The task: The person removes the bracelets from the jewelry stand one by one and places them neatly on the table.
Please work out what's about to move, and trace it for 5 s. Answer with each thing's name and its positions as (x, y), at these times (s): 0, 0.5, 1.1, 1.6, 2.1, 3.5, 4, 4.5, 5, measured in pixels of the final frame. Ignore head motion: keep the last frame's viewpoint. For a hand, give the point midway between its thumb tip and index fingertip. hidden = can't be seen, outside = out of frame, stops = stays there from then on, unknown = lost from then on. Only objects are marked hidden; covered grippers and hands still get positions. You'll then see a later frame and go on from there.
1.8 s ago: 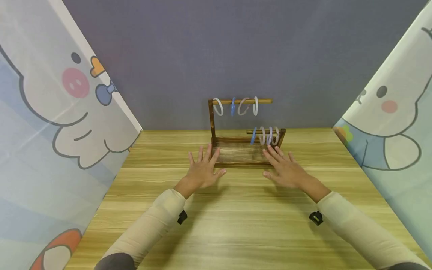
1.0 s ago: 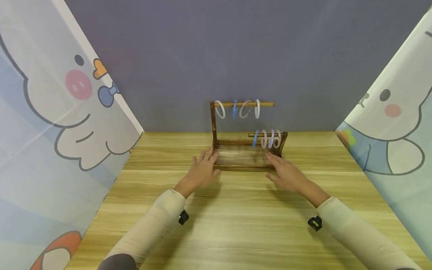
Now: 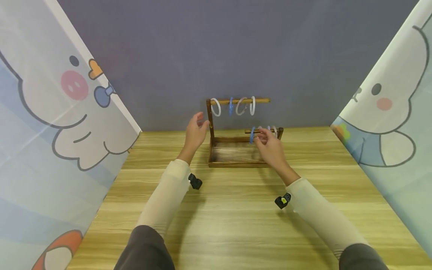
blue bangle: (252, 135) (252, 135) (252, 135) (253, 135) (252, 134) (245, 132) (239, 132) (237, 134) (232, 144)
left hand: (204, 115) (205, 100) (209, 97) stops
right hand: (258, 133) (257, 132) (257, 131) (255, 133) (253, 135) (245, 132) (239, 133) (236, 136) (231, 150)

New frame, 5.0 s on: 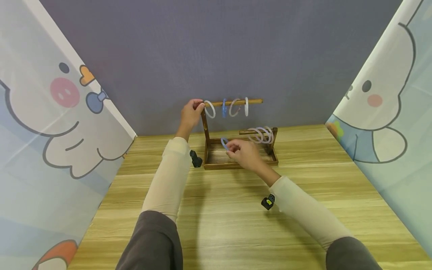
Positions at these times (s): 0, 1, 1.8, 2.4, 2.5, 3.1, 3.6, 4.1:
blue bangle: (226, 146) (223, 176) (225, 187) stops
right hand: (225, 151) (223, 186) (225, 198) (227, 200) (227, 200) (229, 203) (228, 202) (225, 187)

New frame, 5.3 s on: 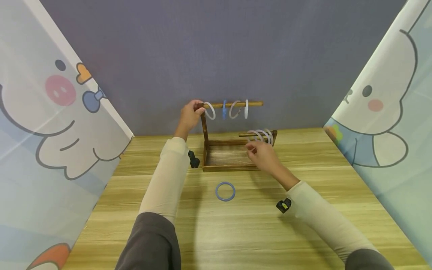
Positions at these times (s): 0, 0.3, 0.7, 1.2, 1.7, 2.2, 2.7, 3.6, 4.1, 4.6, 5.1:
translucent pale pink bangle: (254, 137) (254, 137) (254, 137) (254, 137) (255, 138) (256, 138) (255, 138) (253, 136) (248, 136) (241, 135) (236, 136)
right hand: (247, 150) (254, 143) (263, 136) (262, 136) (260, 139) (257, 139) (256, 138) (253, 136) (248, 136) (240, 136) (233, 137)

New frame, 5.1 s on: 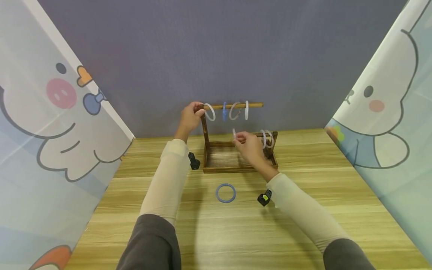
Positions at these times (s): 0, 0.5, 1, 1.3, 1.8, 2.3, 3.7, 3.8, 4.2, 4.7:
translucent pale pink bangle: (236, 137) (229, 144) (235, 156) (237, 163) (242, 172) (247, 185) (248, 191) stops
right hand: (233, 139) (229, 148) (233, 162) (236, 170) (240, 179) (246, 191) (246, 204) (246, 204) (244, 199) (246, 182)

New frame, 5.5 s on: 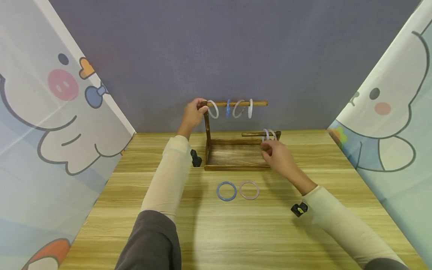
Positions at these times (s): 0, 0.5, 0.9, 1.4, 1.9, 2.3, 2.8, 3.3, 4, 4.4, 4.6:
lavender bangle: (266, 137) (266, 137) (266, 137) (265, 139) (265, 138) (265, 138) (265, 137) (262, 137) (258, 137) (255, 137) (254, 137)
right hand: (264, 150) (270, 142) (271, 142) (270, 138) (269, 139) (269, 138) (268, 137) (265, 137) (259, 138) (256, 139) (255, 140)

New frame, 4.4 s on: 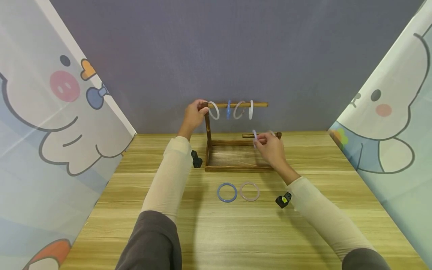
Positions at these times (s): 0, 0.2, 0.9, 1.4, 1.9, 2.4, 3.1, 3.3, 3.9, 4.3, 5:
lavender bangle: (255, 139) (255, 139) (252, 140) (249, 138) (247, 139) (243, 140) (244, 153) (247, 156) (253, 168) (259, 177) (264, 184)
right hand: (257, 140) (255, 141) (254, 143) (251, 142) (249, 142) (245, 142) (245, 156) (247, 162) (254, 177) (259, 185) (262, 188)

